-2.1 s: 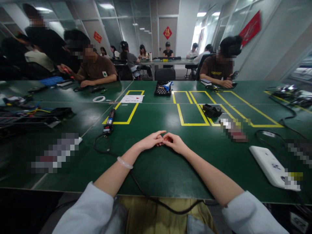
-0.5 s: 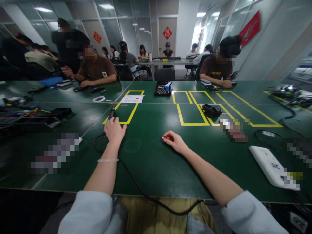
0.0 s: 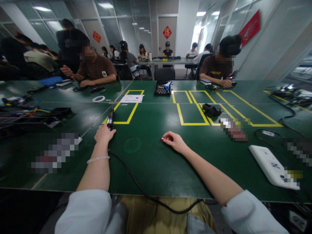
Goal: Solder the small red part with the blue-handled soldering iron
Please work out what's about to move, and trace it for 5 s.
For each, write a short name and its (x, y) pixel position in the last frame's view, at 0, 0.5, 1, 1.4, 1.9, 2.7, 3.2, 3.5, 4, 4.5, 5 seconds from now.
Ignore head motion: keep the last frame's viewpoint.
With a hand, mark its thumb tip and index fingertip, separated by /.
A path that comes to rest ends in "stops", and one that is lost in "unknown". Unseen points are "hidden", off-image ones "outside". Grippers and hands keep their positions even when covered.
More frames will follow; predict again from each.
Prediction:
blue-handled corded soldering iron: (110, 121) (126, 121) (157, 127) (164, 129) (164, 128) (116, 120) (105, 122) stops
left hand: (116, 129)/(109, 126) (131, 130)/(125, 125) (157, 141)/(155, 129) (163, 144)/(162, 131) (164, 140)/(162, 129) (118, 128)/(112, 123) (108, 130)/(102, 126) (108, 126)/(105, 127) (161, 138)/(164, 135) (163, 138)/(161, 142) (163, 139)/(162, 142)

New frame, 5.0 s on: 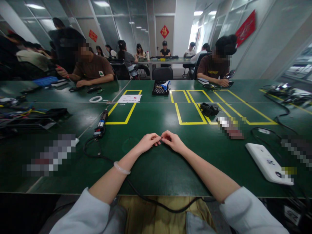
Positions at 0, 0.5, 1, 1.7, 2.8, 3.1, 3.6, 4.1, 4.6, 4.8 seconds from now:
blue-handled corded soldering iron: (101, 123) (101, 123) (101, 123) (103, 123) (161, 128) (161, 128) (161, 127) (126, 123) (101, 123) (100, 124)
left hand: (162, 138)/(160, 142) (162, 140)/(160, 139) (161, 141)/(160, 138) (110, 133)/(101, 130) (159, 143)/(159, 131) (161, 143)/(159, 131) (159, 139)/(158, 128) (126, 132)/(122, 124) (104, 132)/(97, 127) (102, 132)/(94, 131)

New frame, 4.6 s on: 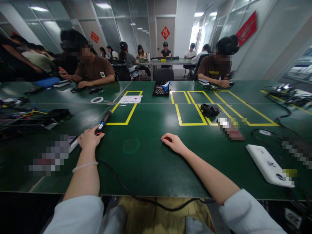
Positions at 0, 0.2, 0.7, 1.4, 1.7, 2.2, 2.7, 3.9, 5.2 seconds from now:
blue-handled corded soldering iron: (102, 124) (102, 125) (102, 125) (102, 125) (102, 125) (102, 125) (104, 123) (159, 129) (141, 125)
left hand: (105, 133)/(98, 128) (103, 132)/(96, 131) (139, 128)/(138, 127) (162, 138)/(161, 137) (162, 140)/(160, 137) (163, 140)/(162, 138) (114, 129)/(103, 125) (158, 143)/(158, 130) (141, 134)/(138, 125)

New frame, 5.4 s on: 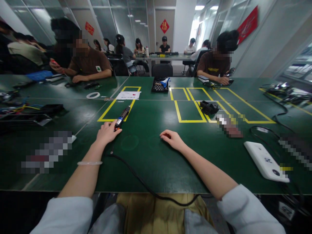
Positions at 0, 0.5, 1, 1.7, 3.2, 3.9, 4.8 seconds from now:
blue-handled corded soldering iron: (120, 120) (95, 121) (96, 117) (94, 122) (94, 122) (94, 121) (109, 120)
small red part: hidden hidden (93, 122) (159, 136) stops
left hand: (121, 129)/(117, 121) (99, 129)/(92, 124) (100, 123)/(97, 122) (160, 136)/(161, 132) (160, 140)/(159, 137) (105, 127)/(93, 125) (118, 129)/(110, 124)

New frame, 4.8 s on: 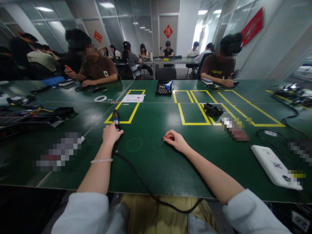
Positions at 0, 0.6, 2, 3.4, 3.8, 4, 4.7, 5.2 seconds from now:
blue-handled corded soldering iron: (116, 122) (160, 125) (145, 125) (105, 124) stops
left hand: (123, 130)/(116, 126) (158, 139)/(158, 127) (145, 135)/(143, 125) (159, 134)/(161, 131) (164, 134)/(165, 136) (166, 136)/(165, 139) (166, 140)/(164, 136) (114, 129)/(103, 125)

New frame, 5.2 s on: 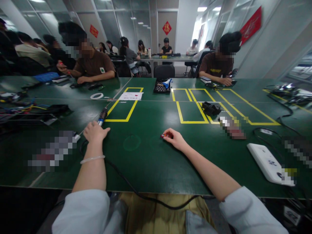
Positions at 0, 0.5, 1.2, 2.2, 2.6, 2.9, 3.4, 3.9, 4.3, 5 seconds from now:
blue-handled corded soldering iron: (101, 121) (111, 121) (162, 126) (157, 125) (120, 123) (103, 122) stops
left hand: (111, 128)/(99, 123) (119, 130)/(111, 127) (160, 140)/(161, 127) (155, 136)/(153, 124) (122, 130)/(117, 124) (108, 129)/(100, 125) (119, 124)/(118, 124) (163, 135)/(165, 131) (163, 136)/(161, 137) (162, 138)/(162, 131)

